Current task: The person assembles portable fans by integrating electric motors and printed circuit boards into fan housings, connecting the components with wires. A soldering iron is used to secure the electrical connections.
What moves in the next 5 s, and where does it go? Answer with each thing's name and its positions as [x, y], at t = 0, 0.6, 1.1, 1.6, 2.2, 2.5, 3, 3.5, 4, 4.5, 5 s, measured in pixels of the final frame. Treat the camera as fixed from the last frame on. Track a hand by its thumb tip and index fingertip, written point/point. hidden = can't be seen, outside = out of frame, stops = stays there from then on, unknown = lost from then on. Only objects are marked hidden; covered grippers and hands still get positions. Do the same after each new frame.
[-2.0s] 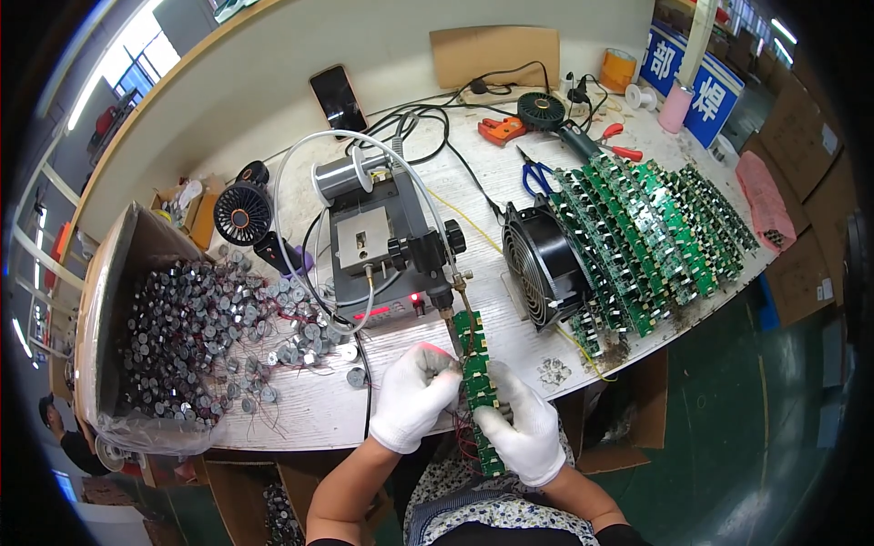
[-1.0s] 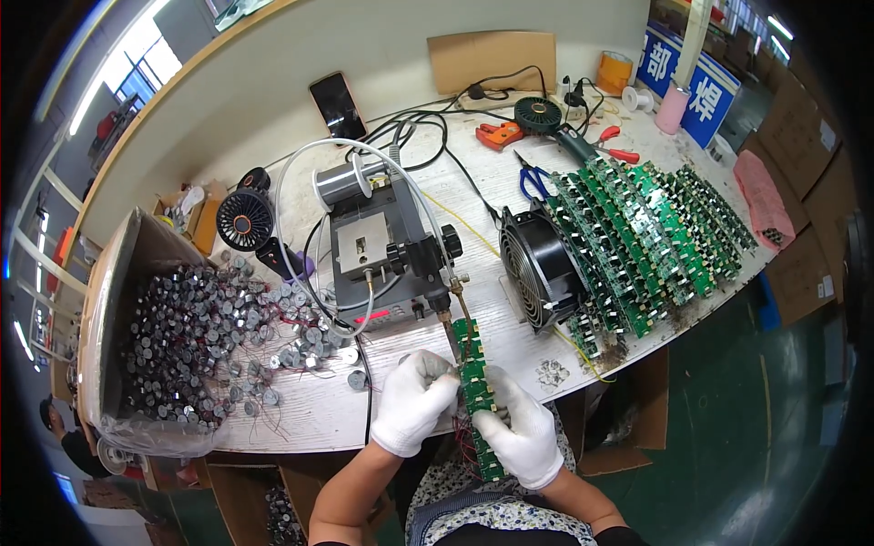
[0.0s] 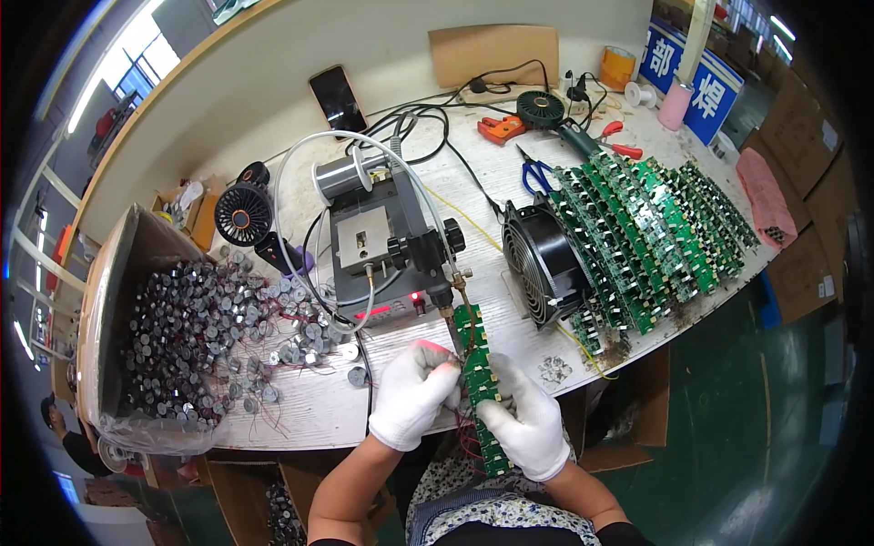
left hand: [453, 366]/[451, 366] [454, 370]/[453, 372] [451, 365]/[452, 365] [424, 372]/[425, 372] [446, 384]/[446, 386] [452, 393]/[451, 392] [465, 410]/[461, 404] [461, 401]/[459, 400] [468, 414]/[460, 410] [451, 380]/[450, 379] [450, 372]/[452, 376]
right hand: [484, 405]/[493, 358] [485, 409]/[493, 363] [484, 407]/[493, 359] [487, 410]/[499, 362] [485, 411]/[496, 367] [487, 407]/[490, 383] [483, 408]/[481, 392] [478, 410]/[478, 398] [486, 404]/[489, 392] stops

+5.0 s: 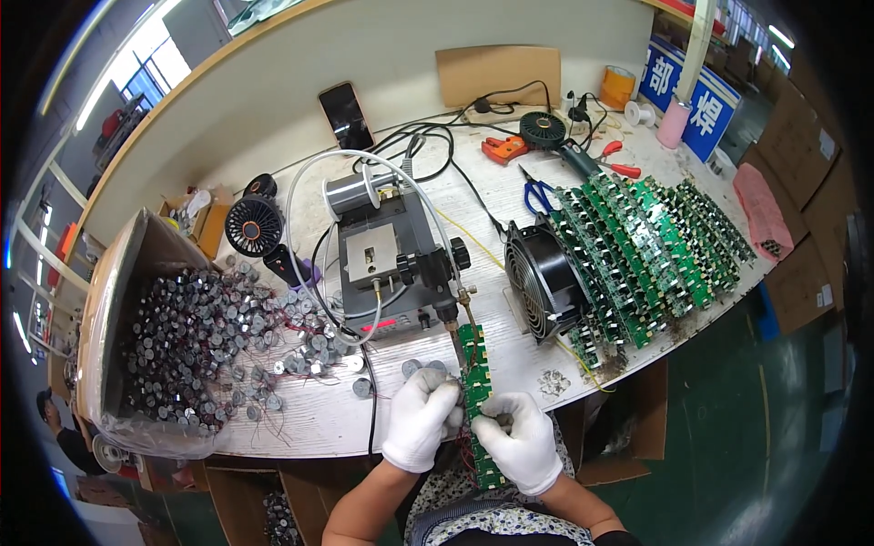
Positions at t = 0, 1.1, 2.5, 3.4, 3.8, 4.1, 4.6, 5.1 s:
right hand: [477, 423]/[490, 407] [477, 414]/[488, 399] [477, 416]/[489, 401] [476, 426]/[489, 413] [478, 424]/[486, 410] [494, 417]/[497, 398] [483, 364]/[485, 356] [479, 365]/[482, 359]

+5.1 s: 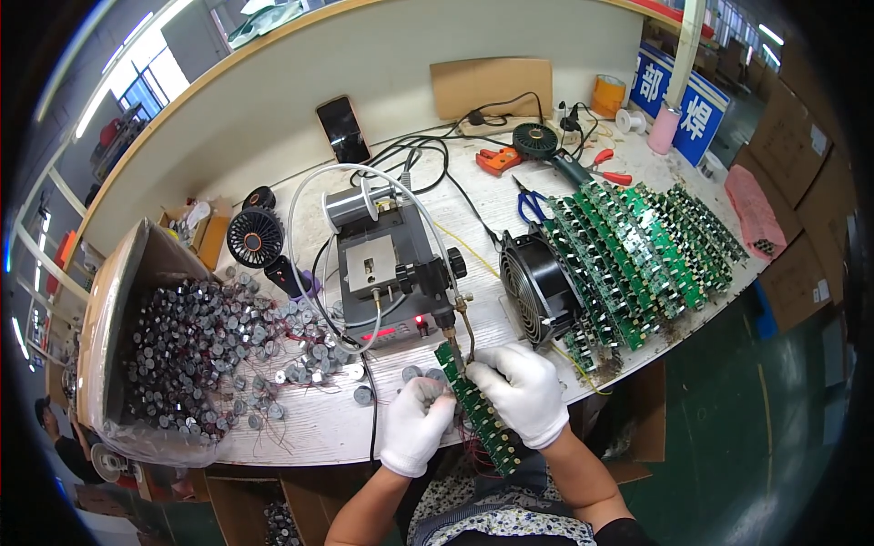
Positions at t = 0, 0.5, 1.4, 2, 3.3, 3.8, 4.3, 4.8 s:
right hand: [477, 371]/[480, 365] [483, 377]/[487, 356] [479, 405]/[486, 361] [480, 403]/[487, 360] stops

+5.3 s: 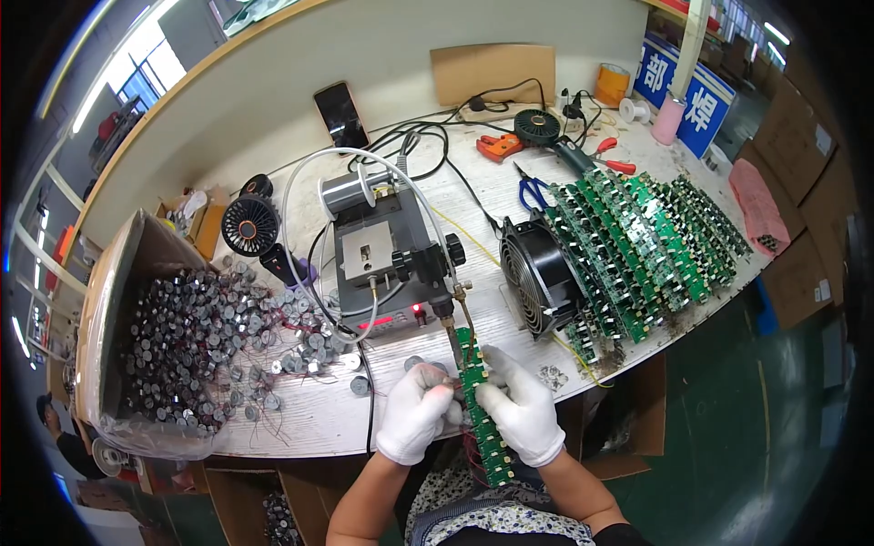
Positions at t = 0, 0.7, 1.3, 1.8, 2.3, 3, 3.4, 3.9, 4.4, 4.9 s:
long green circuit board strip: [478, 407] [475, 408] [495, 418] [494, 419] [491, 421] [480, 426] [479, 425] [480, 425] [479, 425] [481, 416]
left hand: [450, 386]/[446, 385] [445, 386]/[449, 387] [340, 394]/[335, 384] [401, 404]/[403, 391] [377, 403]/[376, 396] [444, 409]/[442, 397] [453, 410]/[451, 405] [452, 398]/[449, 393] [451, 388]/[450, 386] [450, 378]/[449, 377]
right hand: [483, 389]/[487, 351] [480, 393]/[484, 355] [493, 403]/[500, 367] [497, 403]/[491, 388] [494, 406]/[487, 392] [484, 410]/[474, 389] [484, 411]/[476, 389] [486, 415]/[476, 391] [484, 412]/[497, 367] [482, 403]/[497, 357]

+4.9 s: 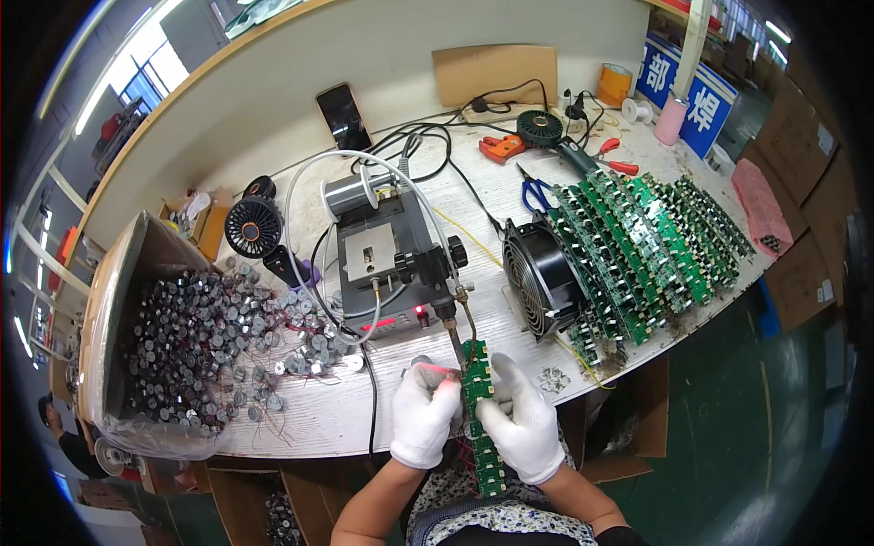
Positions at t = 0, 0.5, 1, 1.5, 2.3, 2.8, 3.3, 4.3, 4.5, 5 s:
left hand: [453, 379]/[452, 379] [455, 375]/[451, 377] [459, 378]/[454, 378] [455, 381]/[450, 383] [454, 381]/[450, 388] [456, 379]/[450, 384] [453, 385]/[449, 390] [366, 375]/[357, 359] [372, 384]/[367, 373] [445, 454]/[447, 450]
right hand: [485, 404]/[499, 359] [484, 403]/[499, 357] [486, 404]/[503, 357] [484, 403]/[499, 361] [484, 409]/[496, 367] [484, 409]/[497, 366] [489, 407]/[497, 367] [487, 413]/[490, 376] [487, 413]/[492, 379] [481, 419]/[479, 408]

